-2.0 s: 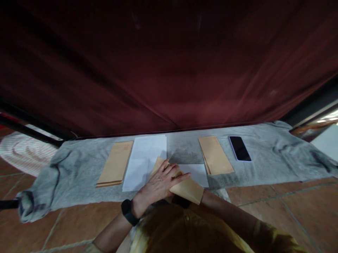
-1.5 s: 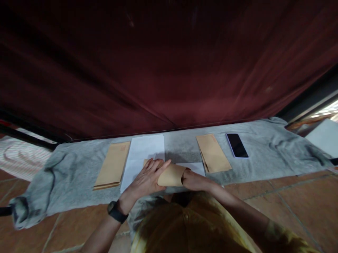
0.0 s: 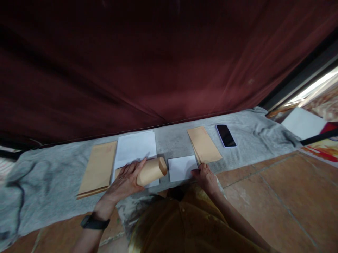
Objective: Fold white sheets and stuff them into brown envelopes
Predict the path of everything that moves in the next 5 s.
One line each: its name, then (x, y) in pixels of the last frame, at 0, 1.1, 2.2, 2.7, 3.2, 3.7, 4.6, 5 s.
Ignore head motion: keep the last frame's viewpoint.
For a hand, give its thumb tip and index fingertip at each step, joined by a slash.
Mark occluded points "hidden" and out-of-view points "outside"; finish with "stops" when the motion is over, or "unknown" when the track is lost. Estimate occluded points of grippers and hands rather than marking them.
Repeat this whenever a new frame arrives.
brown envelope: (145, 172) (146, 173) (146, 173) (146, 173) (146, 172) (150, 171) (153, 170) (154, 169)
folded white sheet: (183, 168) (185, 170) (180, 162) (179, 163) (175, 163) stops
left hand: (141, 186)/(145, 160) (142, 189)/(146, 161) (144, 189)/(147, 161) (144, 189)/(147, 161) (144, 188)/(146, 160) (148, 186)/(152, 158) (150, 185)/(154, 157) (150, 183)/(154, 157)
right hand: (195, 172)/(199, 170) (196, 171)/(198, 172) (189, 164)/(187, 166) (187, 166)/(187, 170) (182, 167)/(183, 171) (175, 169)/(175, 172) (172, 171)/(169, 172) (172, 170)/(170, 171)

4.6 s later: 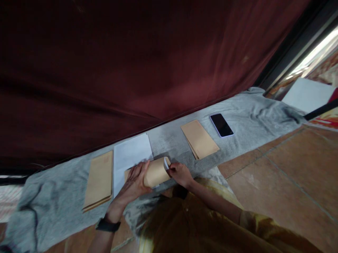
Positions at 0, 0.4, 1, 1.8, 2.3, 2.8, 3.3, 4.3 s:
brown envelope: (151, 174) (151, 173) (150, 171) (158, 149) (162, 148) (167, 150) (170, 153) (169, 149)
left hand: (150, 188)/(149, 161) (150, 187)/(149, 161) (150, 184)/(148, 160) (161, 169)/(155, 161) (169, 165)/(168, 164) (169, 167)/(167, 162) (169, 171)/(166, 163) (175, 162)/(173, 152)
right hand: (170, 171)/(168, 173) (170, 171)/(168, 172) (169, 170)/(169, 170) (172, 163)/(173, 161) (175, 165)/(176, 164) (184, 158)/(186, 158) (184, 162)/(178, 157) (179, 162)/(173, 153)

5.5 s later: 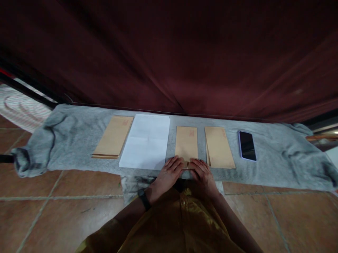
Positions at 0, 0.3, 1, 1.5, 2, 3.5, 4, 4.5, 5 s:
brown envelope: (186, 145) (186, 145) (186, 146) (187, 146) (186, 147) (186, 143) (188, 138) stops
left hand: (181, 172)/(185, 165) (179, 169)/(183, 164) (182, 179)/(190, 171) (183, 181)/(190, 172) (184, 183)/(189, 173) (179, 164)/(177, 152) (180, 156)/(181, 148) (187, 173)/(189, 159) (185, 172)/(189, 159)
right hand: (193, 172)/(189, 165) (194, 170)/(190, 166) (194, 169)/(190, 165) (192, 174)/(186, 166) (189, 181)/(185, 168) (194, 164)/(198, 161) (195, 154)/(199, 156) (195, 155)/(198, 155) (190, 169)/(185, 159)

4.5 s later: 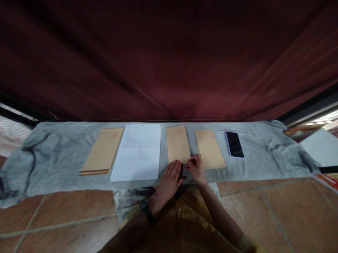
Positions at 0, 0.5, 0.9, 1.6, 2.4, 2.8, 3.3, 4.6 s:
left hand: (181, 178)/(182, 165) (180, 177)/(182, 164) (180, 178)/(177, 164) (179, 179)/(176, 165) (184, 181)/(183, 165) (184, 183)/(182, 165) (181, 184)/(175, 166) (184, 184)/(178, 164)
right hand: (188, 159)/(191, 159) (184, 174)/(178, 165) (185, 173)/(182, 162) (185, 173)/(183, 162) (185, 174)/(183, 163) (184, 175)/(182, 163) (186, 175)/(184, 163) (186, 175)/(184, 163)

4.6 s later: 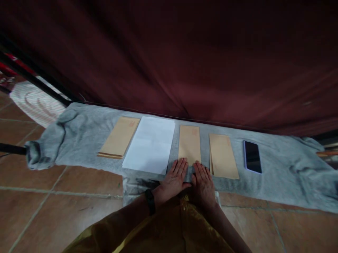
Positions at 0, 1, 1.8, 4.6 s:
brown envelope: (190, 144) (191, 144) (190, 144) (225, 146)
left hand: (191, 185)/(189, 164) (181, 161)/(179, 158) (188, 161)/(181, 163) (221, 165)/(217, 162)
right hand: (195, 177)/(195, 165) (196, 175)/(196, 163) (196, 174)/(196, 162) (241, 167)/(236, 167)

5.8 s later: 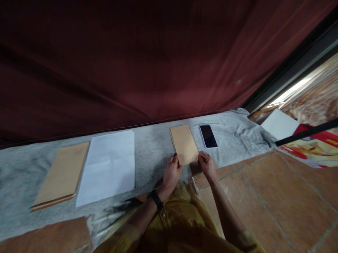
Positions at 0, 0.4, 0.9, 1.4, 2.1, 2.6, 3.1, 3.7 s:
left hand: (180, 166)/(179, 156) (180, 166)/(179, 156) (180, 168)/(181, 164) (177, 162)/(178, 156) (176, 149)/(179, 145) unknown
right hand: (200, 156)/(198, 154) (200, 157)/(198, 155) (200, 157)/(198, 156) (200, 157)/(198, 155) (194, 147)/(192, 144) (194, 149)/(193, 145) (196, 149)/(194, 145) (200, 162)/(198, 156)

